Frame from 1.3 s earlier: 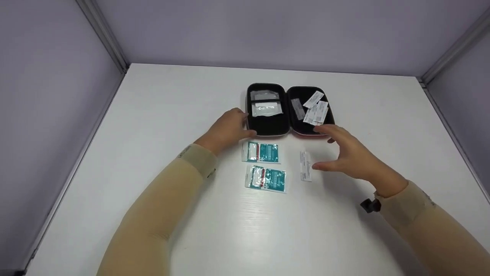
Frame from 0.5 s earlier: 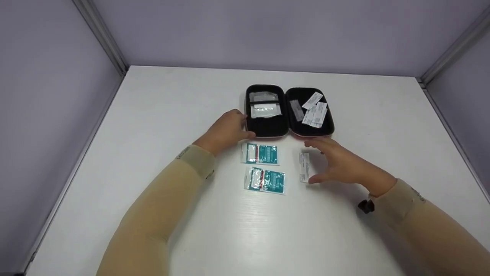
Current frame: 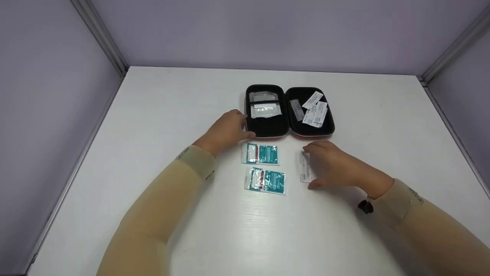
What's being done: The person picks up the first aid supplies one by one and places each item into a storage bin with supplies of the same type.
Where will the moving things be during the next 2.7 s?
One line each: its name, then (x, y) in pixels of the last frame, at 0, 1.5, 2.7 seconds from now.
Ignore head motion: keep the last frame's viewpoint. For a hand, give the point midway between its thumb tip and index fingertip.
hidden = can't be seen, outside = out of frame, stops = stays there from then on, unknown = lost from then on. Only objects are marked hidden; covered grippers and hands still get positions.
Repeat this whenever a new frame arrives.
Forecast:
narrow white bandage packet: (305, 166) (315, 151) (324, 102)
right hand: (307, 166) (316, 150) (325, 102)

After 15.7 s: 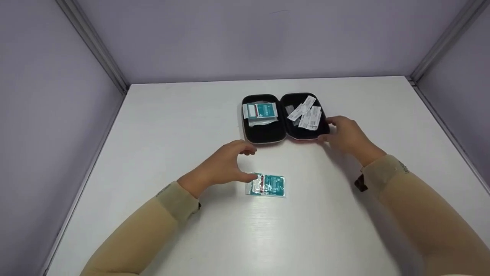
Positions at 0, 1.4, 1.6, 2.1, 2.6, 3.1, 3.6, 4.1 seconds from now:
teal and white wipe packet: (266, 185) (267, 184) (267, 184) (266, 184) (265, 173) (266, 156) (265, 134) (262, 120)

